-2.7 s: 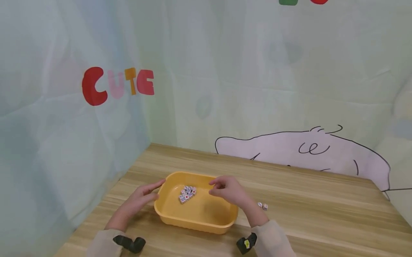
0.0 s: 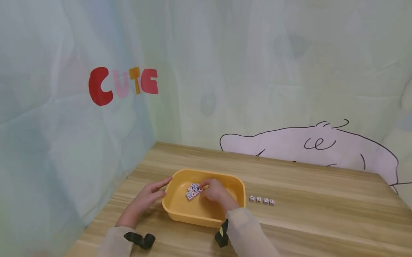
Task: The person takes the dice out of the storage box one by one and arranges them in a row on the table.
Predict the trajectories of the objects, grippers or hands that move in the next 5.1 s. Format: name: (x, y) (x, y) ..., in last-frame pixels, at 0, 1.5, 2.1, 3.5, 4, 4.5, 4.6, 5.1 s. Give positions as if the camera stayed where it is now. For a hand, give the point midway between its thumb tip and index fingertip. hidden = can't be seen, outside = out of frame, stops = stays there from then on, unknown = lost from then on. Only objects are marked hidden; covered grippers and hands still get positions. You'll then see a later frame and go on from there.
small white die with red one on top: (201, 190) (207, 186) (228, 184) (279, 202) stops
right hand: (194, 192) (198, 187) (219, 185) (269, 202) (268, 204) (260, 187) (253, 184) (222, 181)

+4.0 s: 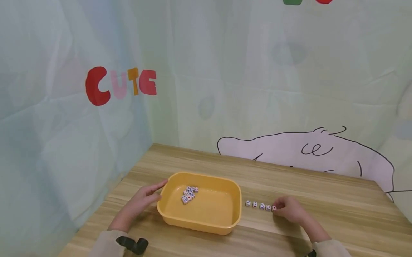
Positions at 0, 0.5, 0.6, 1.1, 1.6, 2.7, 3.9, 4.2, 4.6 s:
right hand: (264, 209) (256, 191) (249, 188) (218, 184) (196, 186) (187, 190) (187, 194) stops

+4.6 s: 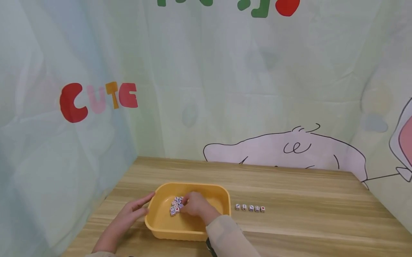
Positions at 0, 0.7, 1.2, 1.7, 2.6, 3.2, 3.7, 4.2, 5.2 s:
small white die with blue pips on top: (182, 202) (185, 200) (206, 188) (238, 189) (268, 206) (269, 209) stops
right hand: (175, 207) (179, 201) (199, 189) (230, 190) (260, 207) (260, 210) (257, 202) (226, 190) (179, 199)

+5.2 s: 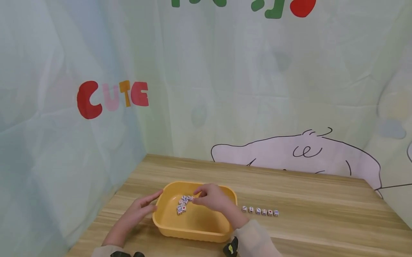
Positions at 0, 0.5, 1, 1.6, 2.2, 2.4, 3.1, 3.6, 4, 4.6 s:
small white die with red one on top: (184, 208) (184, 208) (184, 208) (184, 208) (184, 208) (185, 209) (193, 201) (215, 195) (242, 195) (277, 202)
right hand: (186, 197) (179, 199) (176, 204) (178, 208) (178, 209) (178, 210) (187, 203) (207, 196) (234, 197) (267, 204)

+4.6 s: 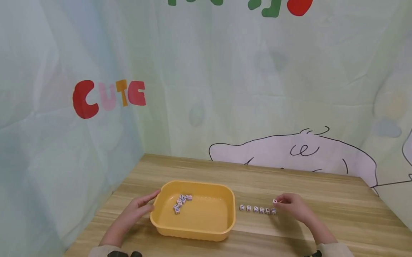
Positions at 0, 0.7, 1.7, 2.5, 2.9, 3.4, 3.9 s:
small white die with red one on top: (275, 201) (281, 210) stops
right hand: (265, 203) (272, 211) (249, 191) (191, 195) (180, 198) (170, 203) (169, 208)

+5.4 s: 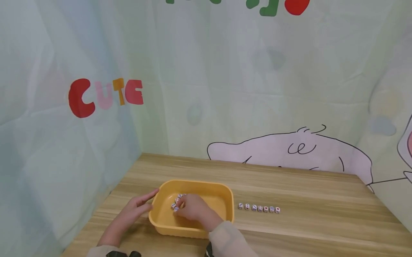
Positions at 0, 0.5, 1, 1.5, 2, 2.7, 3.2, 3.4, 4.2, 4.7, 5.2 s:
small white die with blue pips on top: (176, 208) (182, 203) (194, 196) (213, 190) (236, 190) (272, 195) (284, 202) (285, 205) (283, 210) stops
right hand: (170, 211) (176, 205) (187, 197) (204, 191) (227, 191) (262, 197) (274, 203) (275, 205) (274, 210) (274, 211) (261, 191)

